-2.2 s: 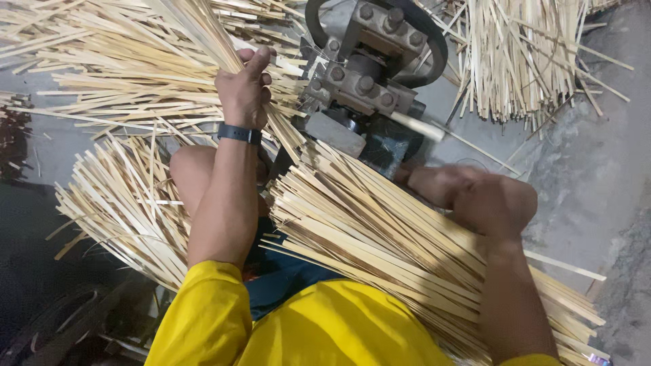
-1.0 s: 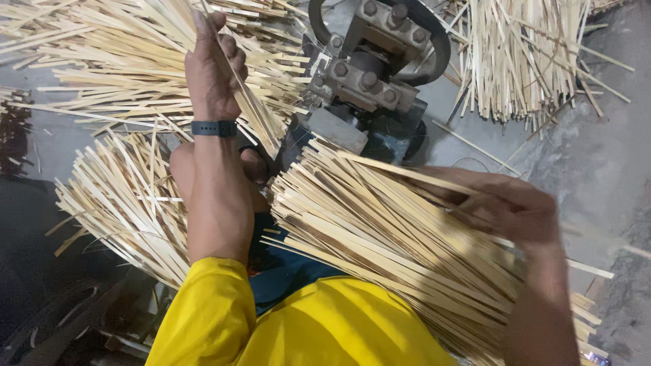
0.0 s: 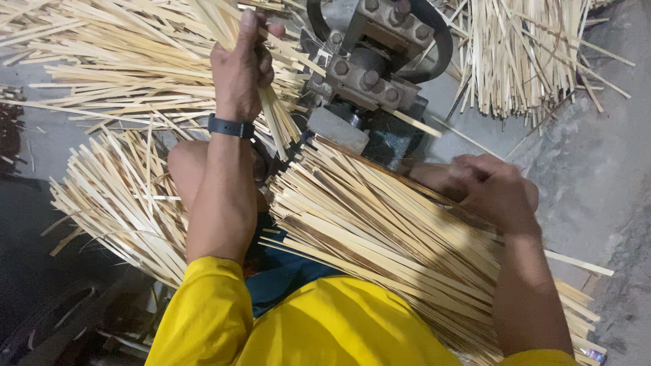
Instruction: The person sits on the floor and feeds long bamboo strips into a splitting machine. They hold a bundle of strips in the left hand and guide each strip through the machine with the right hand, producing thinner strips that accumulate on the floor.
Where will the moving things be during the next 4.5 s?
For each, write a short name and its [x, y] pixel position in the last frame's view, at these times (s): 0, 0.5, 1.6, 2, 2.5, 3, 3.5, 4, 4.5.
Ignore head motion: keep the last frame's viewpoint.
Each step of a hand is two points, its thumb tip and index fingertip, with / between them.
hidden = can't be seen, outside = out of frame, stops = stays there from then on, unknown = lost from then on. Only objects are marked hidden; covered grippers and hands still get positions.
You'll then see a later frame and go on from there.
bundle of bamboo strips: [240, 51] [205, 53] [234, 58] [231, 56] [246, 53] stops
bamboo strip: [310, 65] [507, 181] hidden hidden hidden hidden hidden hidden hidden
bamboo strip: hidden hidden hidden hidden [434, 134] [490, 215] hidden hidden hidden
bamboo strip: hidden hidden hidden hidden hidden hidden hidden [428, 127] [497, 212]
left hand: [248, 14]/[265, 25] [180, 10]/[202, 13] [244, 25]/[256, 38] [239, 20]/[254, 43] [268, 30]/[268, 29] [260, 29]/[266, 36] [265, 31]/[263, 27] [265, 23]/[271, 30] [260, 26]/[272, 43]
right hand: [454, 170]/[455, 158] [514, 182]/[510, 181] [443, 200]/[438, 194] [527, 177]/[527, 175] [460, 148]/[461, 142] [444, 204]/[443, 192] [478, 158]/[479, 157] [460, 165]/[468, 155] [456, 198]/[456, 188]

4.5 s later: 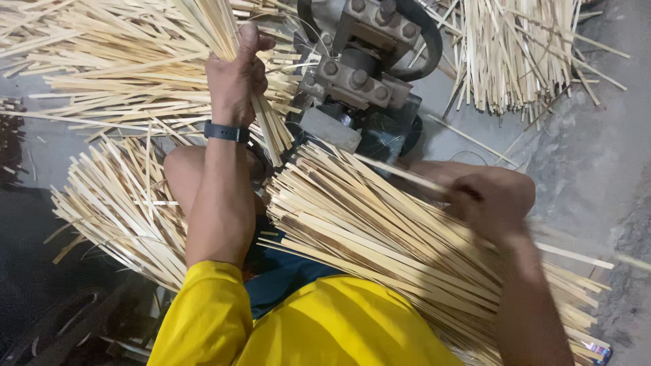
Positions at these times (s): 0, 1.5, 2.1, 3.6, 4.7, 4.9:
bundle of bamboo strips: [234, 56] [216, 67] [103, 98] [241, 48] [189, 58] [219, 57]
bamboo strip: hidden [267, 52] hidden [402, 113] hidden hidden
left hand: [251, 29]/[264, 45] [222, 28]/[239, 35] [82, 45]/[100, 60] [269, 21]/[267, 29] [179, 20]/[202, 34] [231, 22]/[243, 45]
right hand: [452, 194]/[452, 184] [420, 214]/[423, 200] [411, 207]/[414, 193] [465, 143]/[464, 139] [504, 163]/[504, 162] [458, 141]/[458, 138]

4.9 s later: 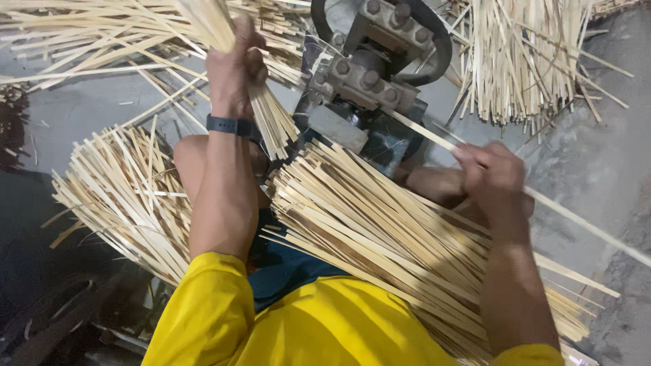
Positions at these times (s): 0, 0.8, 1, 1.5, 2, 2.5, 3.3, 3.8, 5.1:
bundle of bamboo strips: [230, 53] [247, 51] [222, 50] [241, 48] [249, 51] [227, 51] [247, 50] [241, 52] [240, 52]
bamboo strip: hidden [286, 47] [503, 206] hidden hidden hidden hidden hidden hidden
bamboo strip: hidden hidden hidden hidden [286, 48] [488, 214] hidden hidden hidden
bamboo strip: hidden hidden hidden hidden hidden hidden [433, 135] [489, 209] hidden
left hand: [244, 19]/[254, 42] [255, 18]/[264, 28] [225, 9]/[238, 16] [258, 21]/[261, 32] [262, 17]/[270, 29] [227, 13]/[239, 24] [260, 24]/[265, 33] [249, 17]/[263, 29] [252, 21]/[264, 34]
right hand: [462, 150]/[462, 147] [436, 205]/[436, 195] [482, 198]/[482, 189] [456, 147]/[458, 144] [430, 209]/[436, 201] [461, 199]/[452, 199] [472, 153]/[475, 153] [458, 201]/[450, 190] [465, 157]/[469, 143]

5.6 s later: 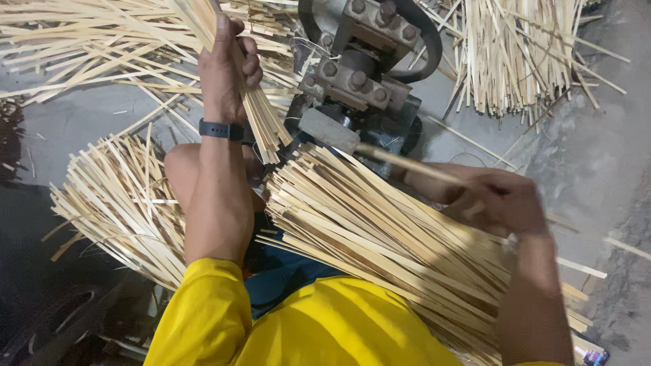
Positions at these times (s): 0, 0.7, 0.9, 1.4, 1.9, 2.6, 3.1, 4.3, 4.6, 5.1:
bundle of bamboo strips: [224, 56] [239, 52] [236, 56] [218, 56] [213, 57] [235, 55] [205, 56] [233, 57] [224, 58] [237, 58]
bamboo strip: hidden hidden [301, 64] [495, 209] hidden hidden hidden hidden hidden hidden
bamboo strip: hidden hidden hidden [274, 50] [514, 178] hidden hidden hidden hidden hidden
bamboo strip: hidden hidden hidden hidden hidden [284, 55] [516, 172] hidden hidden hidden
left hand: [220, 18]/[240, 27] [255, 24]/[265, 36] [249, 20]/[262, 36] [221, 17]/[241, 27] [214, 16]/[226, 34] [245, 22]/[252, 31] [204, 18]/[215, 37] [244, 24]/[254, 44] [233, 25]/[244, 43] [261, 34]/[254, 27]
right hand: [472, 183]/[472, 179] [455, 140]/[455, 138] [445, 173]/[447, 171] [457, 198]/[454, 188] [475, 157]/[477, 156] [442, 191]/[440, 187] [514, 173]/[517, 171] [435, 210]/[438, 203] [460, 191]/[458, 189] [451, 153]/[457, 142]

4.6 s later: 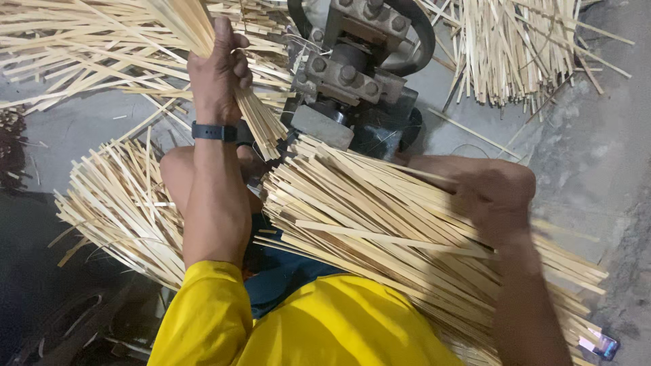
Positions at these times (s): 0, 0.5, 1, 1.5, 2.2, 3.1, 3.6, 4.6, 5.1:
bundle of bamboo strips: [214, 56] [227, 56] [224, 59] [221, 55] [221, 65] [183, 58] [175, 56] [223, 55] [184, 60]
bamboo strip: hidden [493, 160] [494, 189] hidden hidden hidden hidden hidden hidden
bamboo strip: hidden hidden hidden hidden hidden hidden hidden [274, 51] [525, 163]
left hand: [220, 22]/[234, 40] [249, 30]/[243, 23] [239, 26]/[240, 24] [237, 25]/[236, 24] [248, 39]/[232, 48] [195, 27]/[194, 32] [173, 25]/[171, 4] [236, 20]/[253, 34] [167, 15]/[189, 37]
right hand: [459, 182]/[456, 180] [449, 143]/[454, 132] [420, 172]/[426, 164] [531, 166]/[524, 165] [477, 136]/[481, 135] [450, 184]/[447, 179] [497, 182]/[497, 172] [442, 174]/[440, 166] [528, 165]/[527, 164]

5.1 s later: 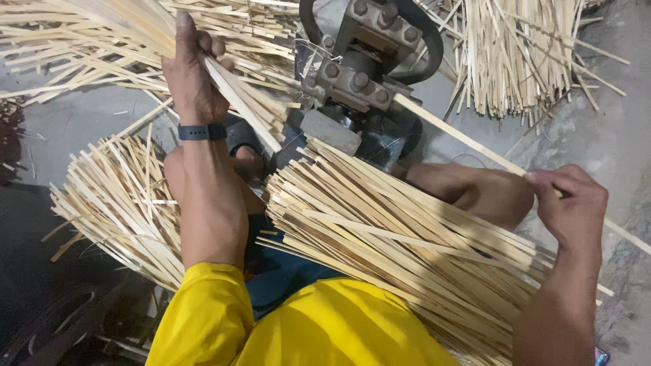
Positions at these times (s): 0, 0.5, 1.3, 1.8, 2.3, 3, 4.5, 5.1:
bundle of bamboo strips: [193, 59] [236, 58] [234, 61] [231, 64] [218, 79] [63, 209] hidden hidden
bamboo strip: hidden hidden hidden [521, 175] [519, 151] [106, 144] hidden hidden
left hand: [180, 15]/[199, 37] [255, 31]/[260, 40] [251, 32]/[254, 37] [249, 34]/[250, 38] [240, 42]/[245, 55] [87, 182]/[79, 157] [213, 61]/[175, 43] [240, 45]/[239, 45]
right hand: [527, 177]/[526, 176] [473, 154]/[476, 155] [481, 191]/[481, 185] [537, 179]/[538, 177] [547, 156]/[537, 153] [435, 185]/[427, 181] [522, 162]/[531, 176] [425, 194]/[428, 192]

